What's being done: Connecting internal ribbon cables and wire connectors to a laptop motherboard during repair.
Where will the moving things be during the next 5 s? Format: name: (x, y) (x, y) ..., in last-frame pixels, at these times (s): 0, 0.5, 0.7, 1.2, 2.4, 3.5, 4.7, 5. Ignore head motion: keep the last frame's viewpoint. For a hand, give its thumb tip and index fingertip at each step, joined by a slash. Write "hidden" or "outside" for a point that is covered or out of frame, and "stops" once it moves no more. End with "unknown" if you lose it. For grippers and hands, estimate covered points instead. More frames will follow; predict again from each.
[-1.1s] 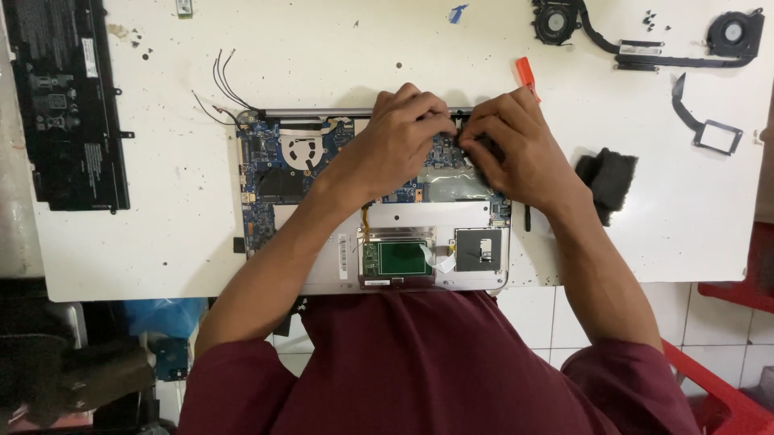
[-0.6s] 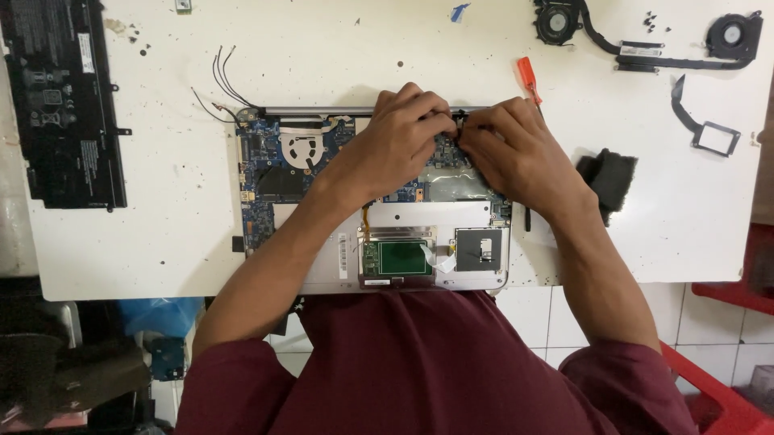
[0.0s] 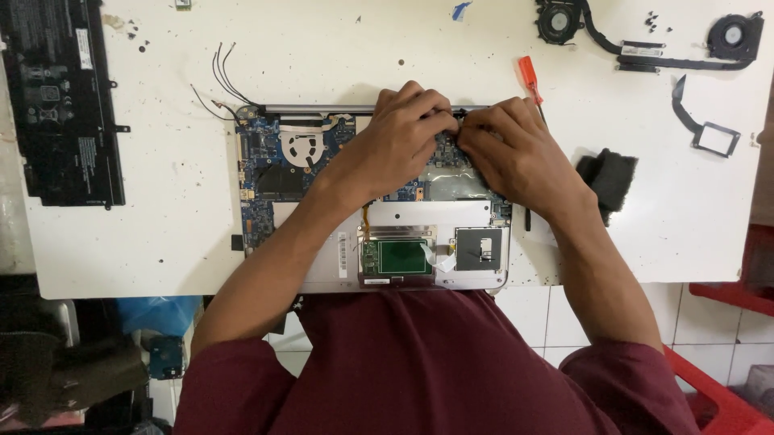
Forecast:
left hand: (431, 128)/(452, 133) (434, 130)/(455, 132) (439, 134)/(455, 137) (458, 144)/(457, 139) (461, 141)/(460, 132) (437, 147)/(449, 142) (430, 149)/(452, 143) (431, 136)/(455, 135)
right hand: (461, 140)/(461, 139) (461, 141)/(465, 143) (461, 144)/(467, 143) (467, 145)/(472, 139) (504, 122)/(475, 135) (494, 119)/(472, 125) (478, 128)/(472, 134) (472, 133)/(468, 133)

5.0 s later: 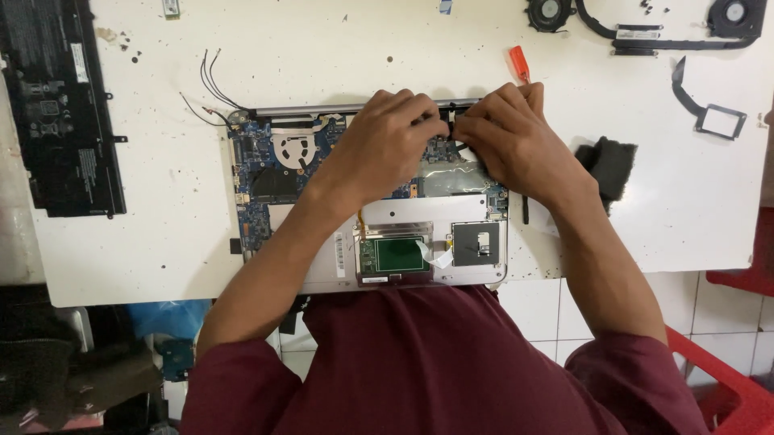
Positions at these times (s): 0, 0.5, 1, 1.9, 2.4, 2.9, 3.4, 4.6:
left hand: (419, 134)/(443, 132) (419, 128)/(440, 133) (418, 133)/(439, 134) (417, 133)/(441, 133) (416, 132)/(440, 133) (419, 135)/(444, 140) (451, 134)/(448, 131) (457, 142)/(449, 137)

